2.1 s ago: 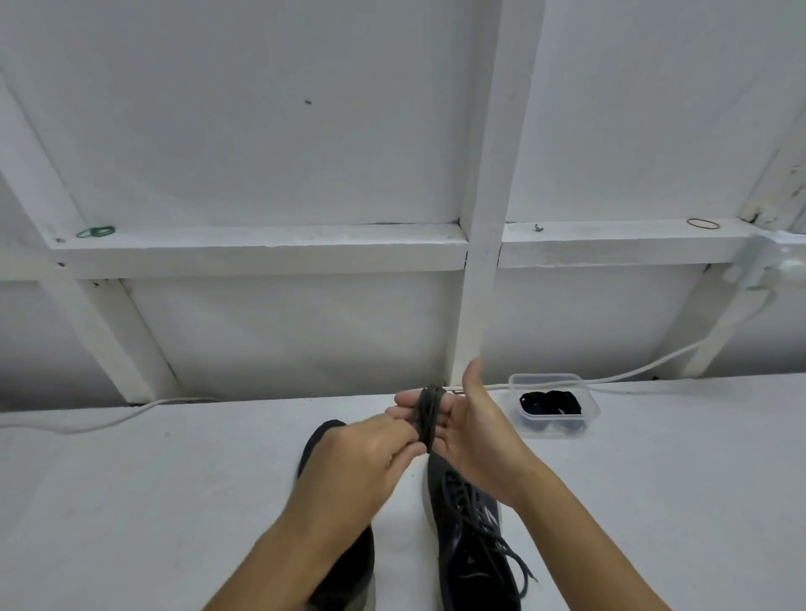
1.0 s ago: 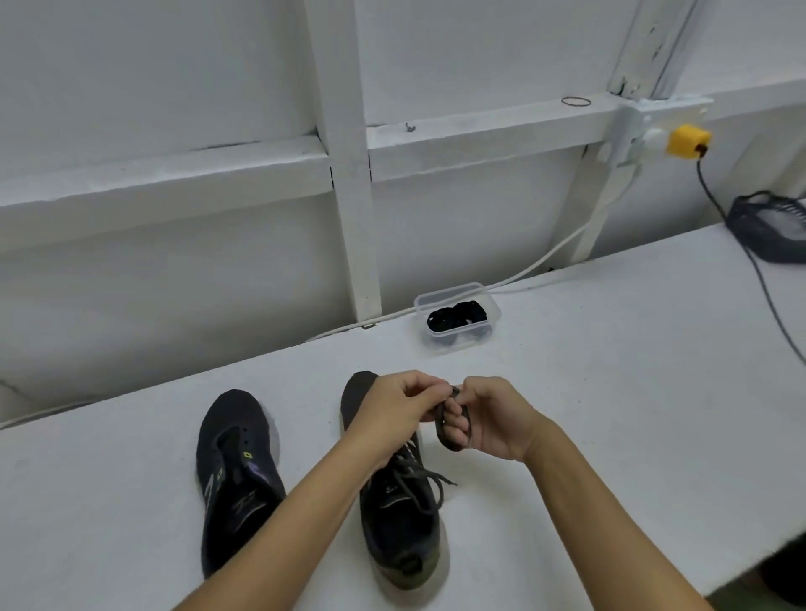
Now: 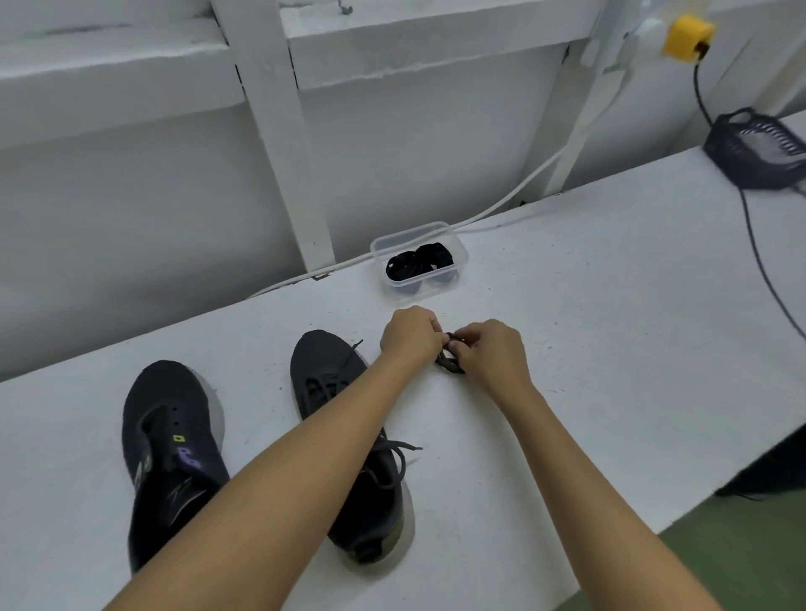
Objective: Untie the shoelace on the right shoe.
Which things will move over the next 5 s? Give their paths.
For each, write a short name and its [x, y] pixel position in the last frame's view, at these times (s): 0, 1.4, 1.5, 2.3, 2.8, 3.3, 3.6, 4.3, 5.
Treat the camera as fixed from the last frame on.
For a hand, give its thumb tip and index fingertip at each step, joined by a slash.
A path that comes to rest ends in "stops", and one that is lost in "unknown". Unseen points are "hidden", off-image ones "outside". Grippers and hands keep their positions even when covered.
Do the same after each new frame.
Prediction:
black sneaker without lace: [173, 460] [101, 562] [97, 566] outside stops
black sneaker with lace: [353, 454] [339, 468] [333, 471] [276, 429] [283, 429] [279, 426] [277, 430] stops
black threaded shoelace: [387, 454] [387, 454] [387, 454] [387, 454] [274, 396] [229, 397] [229, 384] [264, 387] [258, 385]
left hand: [441, 334]/[438, 337] [237, 546]/[125, 487] [231, 542]/[131, 491] [189, 419]/[201, 408] [275, 362]/[278, 371] [60, 320]/[69, 323] [63, 329]/[58, 329] [256, 393]/[252, 400] [107, 369]/[100, 389]
right hand: [453, 344]/[452, 341] [346, 584]/[346, 430] [332, 579]/[337, 435] [289, 427]/[290, 393] [299, 419]/[293, 399] [282, 438]/[290, 401] [284, 427]/[287, 407] [285, 411]/[289, 371] [360, 320]/[345, 332]

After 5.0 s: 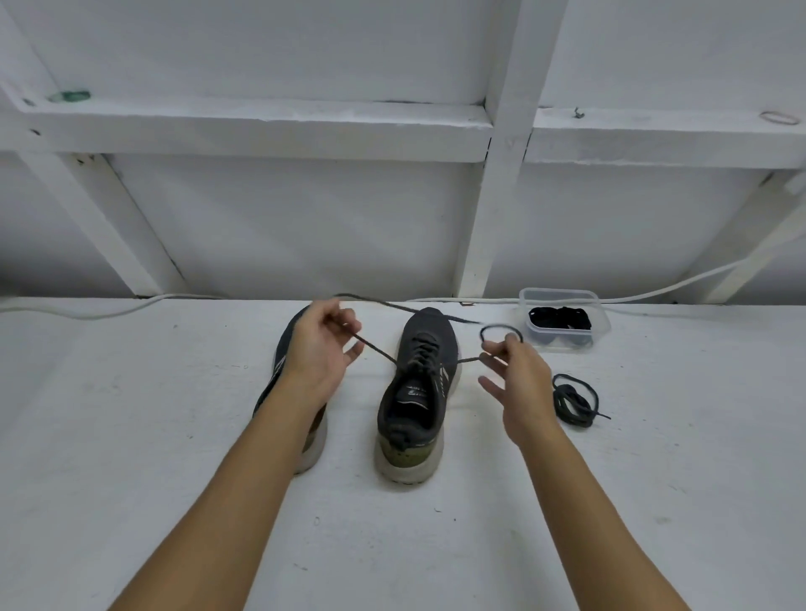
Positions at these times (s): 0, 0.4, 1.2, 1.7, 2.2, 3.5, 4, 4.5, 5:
left hand: [338, 306]/[336, 316] [382, 358]/[394, 354] [416, 372]/[421, 377] [387, 349]/[395, 355] [397, 358]/[401, 370] [410, 365]/[419, 381] [399, 353]/[407, 363] [380, 353]/[391, 361] [405, 365]/[414, 376]
right hand: [507, 343]/[491, 347] [453, 363]/[447, 383] [451, 389]/[442, 375] stops

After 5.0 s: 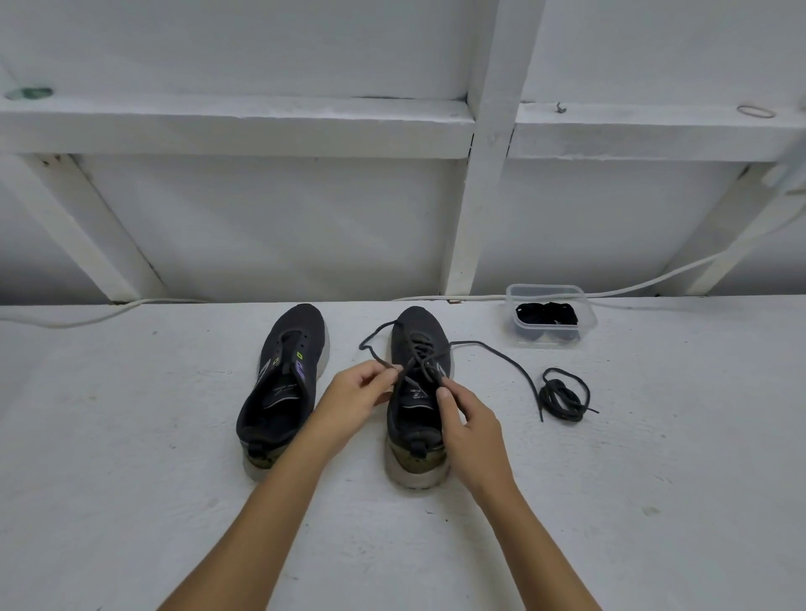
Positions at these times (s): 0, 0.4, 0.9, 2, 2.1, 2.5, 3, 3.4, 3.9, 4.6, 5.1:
black threaded shoelace: [416, 358] [419, 356] [426, 353] [429, 359] [431, 359] [428, 358] [432, 357] [433, 358] [431, 358] [421, 354] [416, 356]
left hand: [393, 366]/[402, 376] [410, 375]/[412, 369] [403, 380]/[412, 368] [400, 379]/[409, 369] [399, 378]/[408, 368] [399, 379]/[409, 368] [400, 378]/[410, 369] [400, 378]/[410, 370] [400, 378]/[408, 370] [408, 365]/[417, 366] [401, 345]/[406, 355]
right hand: [442, 389]/[430, 375] [446, 383]/[427, 378] [451, 358]/[446, 369] [450, 368]/[445, 382] [461, 355]/[453, 369] [451, 367]/[443, 376] [463, 351]/[456, 362] [481, 350]/[474, 363] [468, 352]/[461, 367] [440, 380]/[429, 374] [433, 378]/[418, 372]

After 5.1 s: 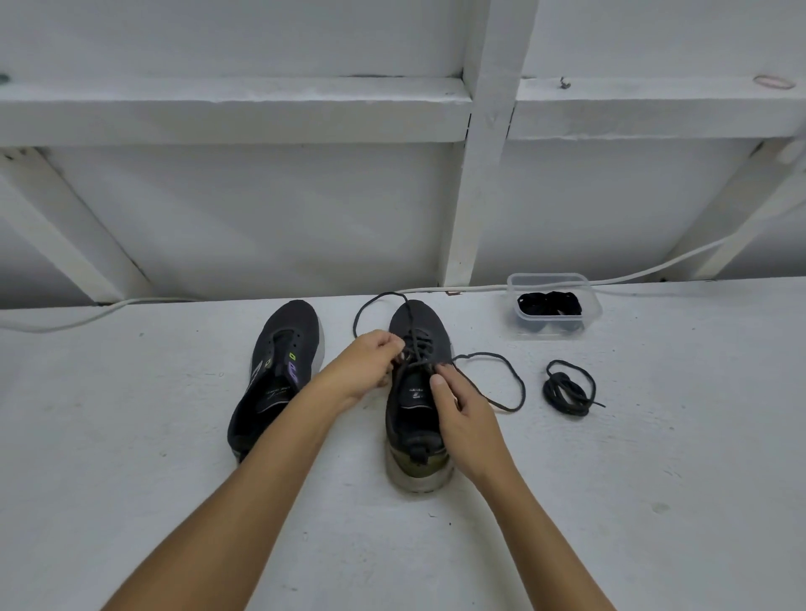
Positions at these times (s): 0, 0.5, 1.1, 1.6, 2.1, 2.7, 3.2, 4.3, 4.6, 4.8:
left hand: [399, 342]/[404, 353] [393, 349]/[399, 355] [401, 366]/[404, 375] [401, 360]/[390, 372] [352, 324]/[359, 329] [343, 322]/[352, 332] [377, 340]/[385, 354] [399, 365]/[404, 355] stops
right hand: [433, 377]/[417, 373] [433, 378]/[425, 362] [437, 378]/[430, 361] [435, 378]/[427, 362] [436, 379]/[417, 373] [434, 380]/[430, 362] [436, 378]/[422, 367] [434, 367]/[423, 373] [429, 363]/[432, 375] [426, 363]/[432, 377]

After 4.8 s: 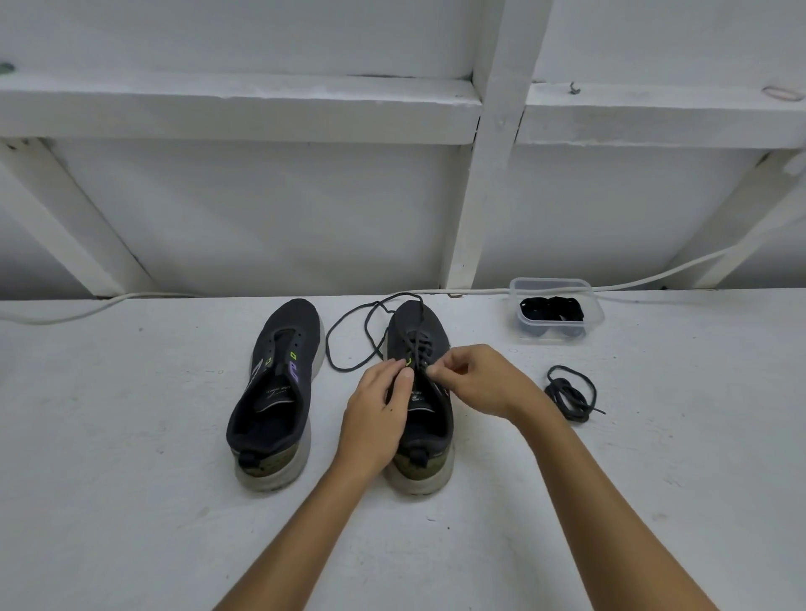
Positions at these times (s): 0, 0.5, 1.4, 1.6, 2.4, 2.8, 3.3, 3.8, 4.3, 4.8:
left hand: [405, 371]/[407, 357] [406, 371]/[409, 358] [405, 371]/[408, 357] [405, 371]/[408, 358] [408, 371]/[409, 358] [407, 371]/[410, 359] [407, 371]/[408, 358] [411, 372]/[408, 358] [403, 364]/[403, 331] [401, 352]/[406, 350]
right hand: [428, 365]/[433, 379] [432, 358]/[436, 369] [435, 359]/[434, 368] [428, 369]/[435, 370] [461, 341]/[455, 353] [447, 347]/[444, 362] [440, 361]/[428, 374] [438, 357]/[432, 367] [448, 364]/[442, 373] [451, 363]/[442, 369]

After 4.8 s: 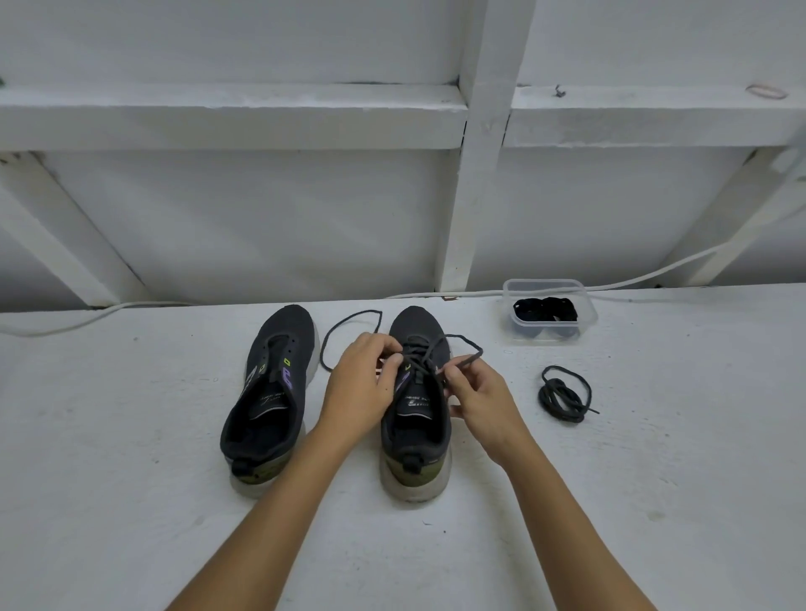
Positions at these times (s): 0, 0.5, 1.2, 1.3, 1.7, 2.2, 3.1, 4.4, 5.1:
left hand: [394, 356]/[400, 354] [405, 374]/[408, 361] [403, 376]/[405, 360] [403, 375]/[406, 360] [404, 376]/[406, 361] [408, 379]/[414, 369] [409, 362]/[412, 364] [399, 346]/[401, 357] [402, 354]/[388, 372]
right hand: [445, 366]/[436, 372] [467, 351]/[455, 363] [433, 363]/[426, 367] [432, 373]/[429, 375] [452, 363]/[445, 375] [448, 373]/[444, 385] [427, 385]/[425, 370] [433, 385]/[426, 367] [434, 385]/[429, 367]

